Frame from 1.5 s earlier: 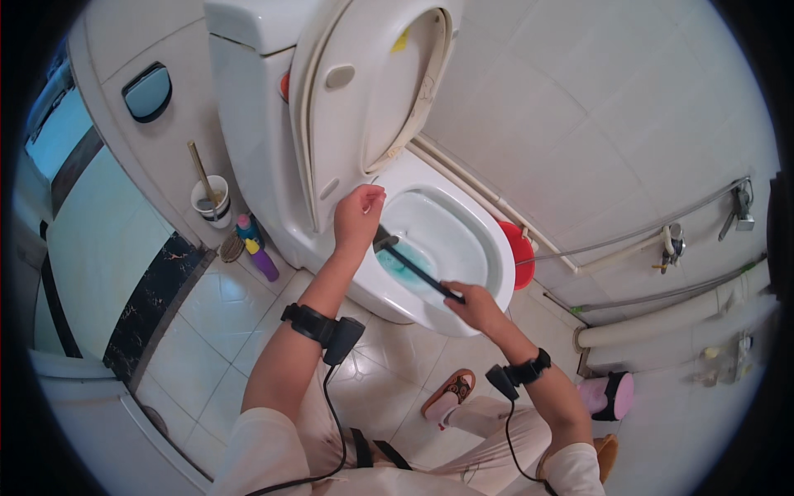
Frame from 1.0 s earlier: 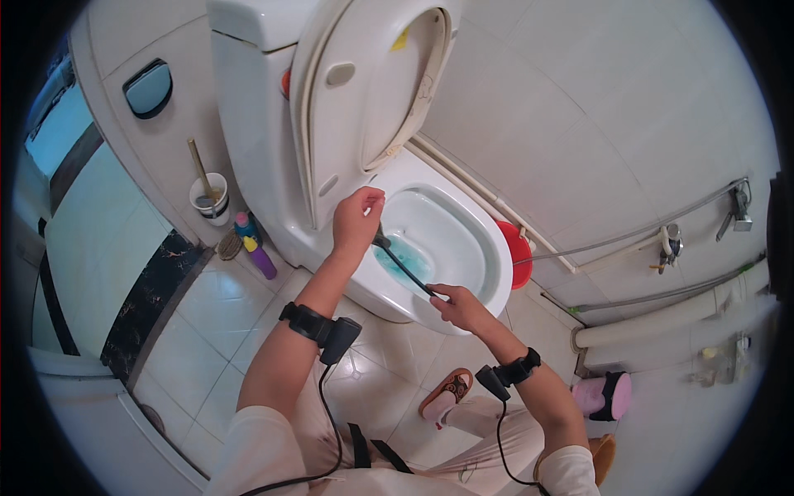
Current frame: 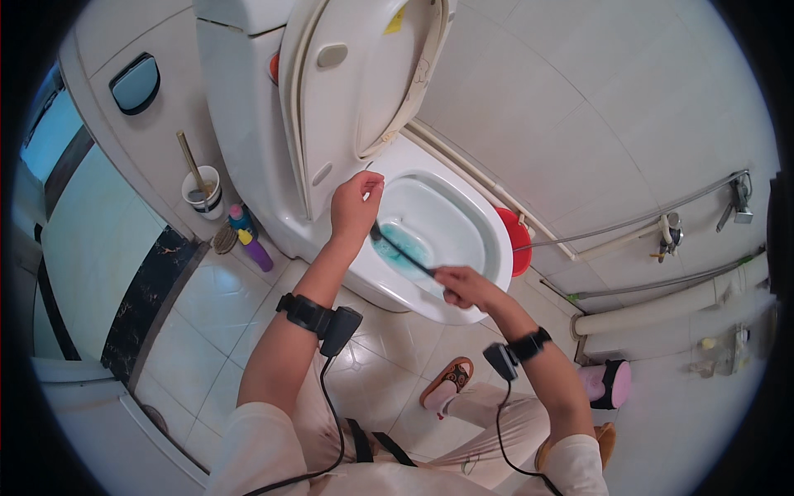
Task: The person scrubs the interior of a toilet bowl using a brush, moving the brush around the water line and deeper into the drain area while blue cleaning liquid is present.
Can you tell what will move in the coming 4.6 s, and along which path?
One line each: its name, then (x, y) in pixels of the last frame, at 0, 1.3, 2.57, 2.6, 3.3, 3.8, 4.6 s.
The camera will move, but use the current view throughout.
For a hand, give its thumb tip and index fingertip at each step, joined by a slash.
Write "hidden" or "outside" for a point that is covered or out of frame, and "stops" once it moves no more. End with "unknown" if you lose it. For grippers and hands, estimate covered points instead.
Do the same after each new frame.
black toilet brush: (412, 259) (412, 266) (447, 224) (446, 224) (451, 240) (424, 242) (424, 234)
left hand: (380, 185)/(380, 181) (379, 187)/(379, 182) (404, 200)/(404, 196) (405, 200)/(405, 196) (434, 249)/(430, 248) (421, 253)/(427, 258) (413, 239)/(409, 251)
right hand: (438, 277)/(428, 277) (433, 273)/(422, 276) (475, 251)/(478, 260) (473, 250)/(476, 258) (464, 261)/(459, 259) (475, 282)/(471, 265) (530, 281)/(523, 269)

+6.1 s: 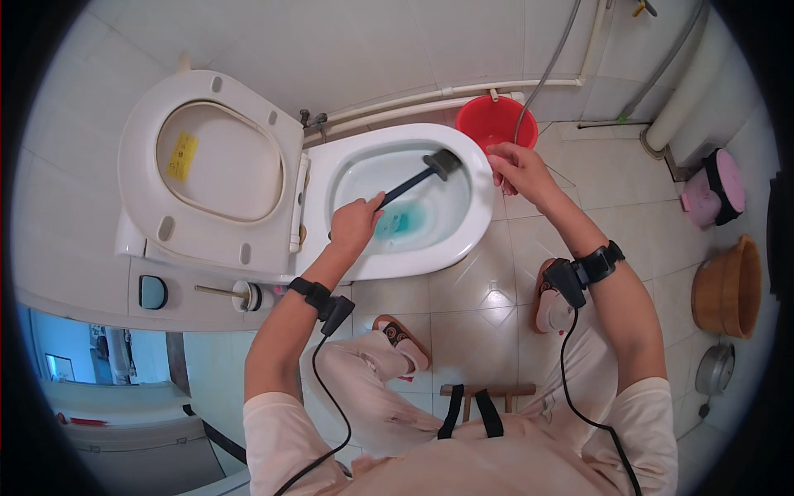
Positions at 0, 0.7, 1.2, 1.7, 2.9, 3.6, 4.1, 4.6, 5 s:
black toilet brush: (398, 192) (402, 209) (403, 196) (400, 204) (410, 206) (410, 207) (397, 210) stops
left hand: (380, 212)/(382, 197) (383, 226)/(387, 212) (391, 209)/(394, 198) (384, 213)/(391, 201) (401, 189)/(401, 173) (408, 193)/(412, 192) (391, 192)/(396, 190) (392, 198)/(394, 198) (393, 197)/(392, 199)
right hand: (490, 160)/(485, 155) (477, 167)/(474, 162) (474, 165)/(473, 160) (469, 169)/(467, 163) (408, 216)/(420, 215) (408, 220)/(420, 215) (400, 226)/(411, 223) (397, 225)/(406, 225) (390, 223)/(395, 228)

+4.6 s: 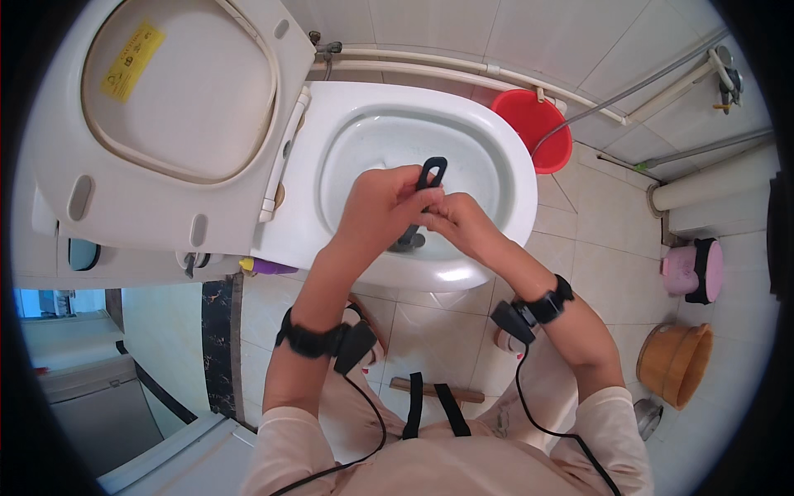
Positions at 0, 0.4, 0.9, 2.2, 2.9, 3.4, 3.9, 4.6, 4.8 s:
black toilet brush: (418, 210) (417, 207) (420, 205) (445, 182) (464, 192) (456, 208) (473, 240) (501, 209) (498, 207)
left hand: (430, 195)/(430, 193) (430, 192)/(425, 193) (432, 185)/(432, 190) (450, 165)/(457, 168) (461, 180)/(460, 175) (406, 158)/(404, 155) (398, 148)/(400, 147) (403, 157)/(403, 154) (404, 154)/(403, 151)
right hand: (414, 221)/(422, 221) (407, 216)/(408, 221) (413, 216)/(416, 220) (443, 199)/(464, 197) (459, 198)/(469, 183) (463, 219)/(463, 211) (479, 252)/(473, 239) (511, 221)/(501, 207) (518, 228)/(503, 213)

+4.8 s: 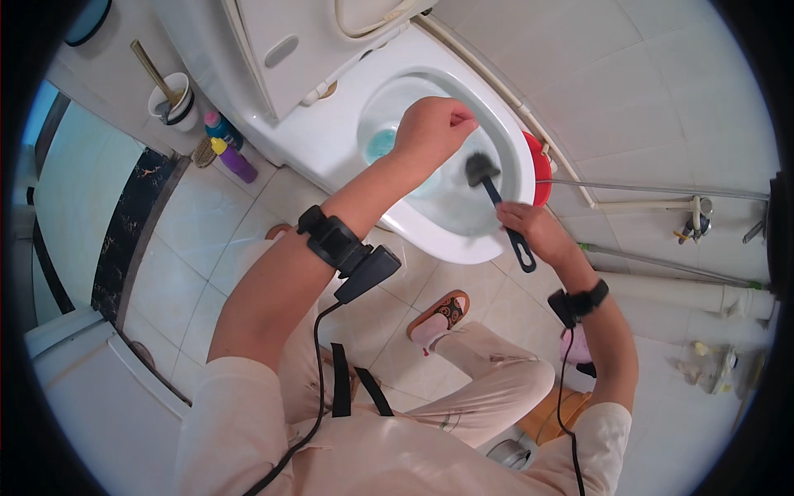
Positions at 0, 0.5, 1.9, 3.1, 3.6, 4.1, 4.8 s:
black toilet brush: (500, 208) (481, 186) (511, 220) (454, 198) (468, 192) (472, 194) (506, 149)
left hand: (472, 126)/(467, 123) (464, 123)/(460, 121) (455, 114)/(451, 110) (489, 141)/(489, 134) (474, 122)/(473, 120) (454, 100)/(455, 96) (447, 91)/(447, 90)
right hand: (508, 232)/(501, 214) (484, 195)/(471, 180) (517, 234)/(510, 220) (455, 214)/(452, 201) (467, 206)/(462, 192) (479, 213)/(472, 200) (516, 154)/(514, 146)

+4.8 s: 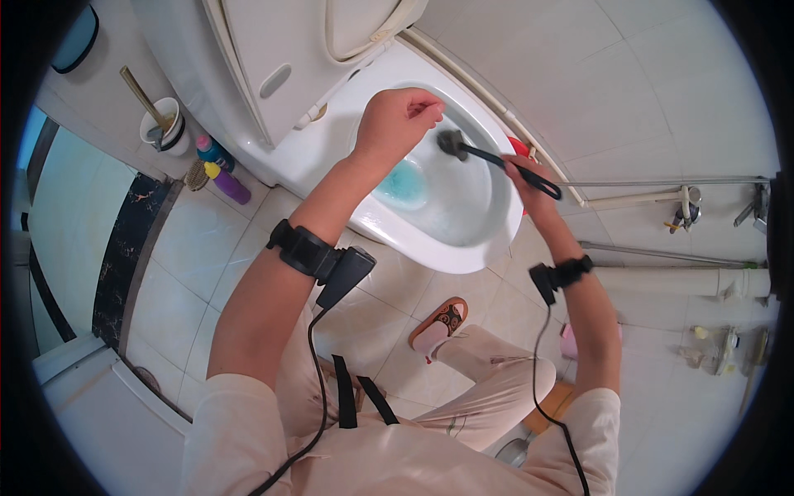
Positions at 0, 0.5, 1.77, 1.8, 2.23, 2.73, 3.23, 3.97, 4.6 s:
black toilet brush: (498, 161) (532, 216) (503, 181) (503, 183) (519, 173) (514, 173) (506, 156) (531, 172) (505, 152)
left hand: (440, 109)/(440, 108) (449, 121)/(448, 121) (457, 137)/(456, 135) (457, 138)/(456, 135) (451, 136)/(449, 134) (454, 134)/(451, 132) (454, 137)/(452, 134) (451, 138)/(447, 138) (458, 134)/(453, 133)
right hand: (508, 165)/(506, 157) (551, 209)/(542, 212) (517, 188)/(514, 185) (516, 190)/(513, 186) (533, 178)/(530, 174) (524, 181)/(521, 175) (517, 156)/(513, 156) (541, 176)/(536, 171) (500, 144)/(507, 145)

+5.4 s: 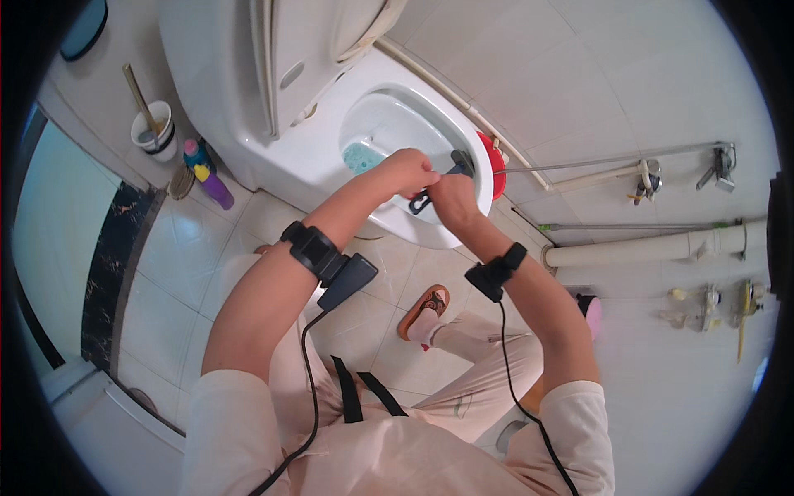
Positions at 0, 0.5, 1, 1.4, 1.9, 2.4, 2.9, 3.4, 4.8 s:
black toilet brush: (442, 182) (415, 165) (402, 155) (405, 143) (418, 139) (407, 150) (404, 149) (417, 156) (424, 175)
left hand: (439, 180)/(429, 178) (382, 168)/(382, 170) (361, 146)/(352, 141) (378, 145)/(385, 133) (396, 141)/(396, 129) (384, 152)/(380, 142) (378, 162)/(375, 148) (396, 166)/(396, 151) (400, 174)/(405, 159)
right hand: (435, 189)/(437, 189) (497, 200)/(498, 185) (513, 209)/(510, 199) (521, 218)/(519, 209) stops

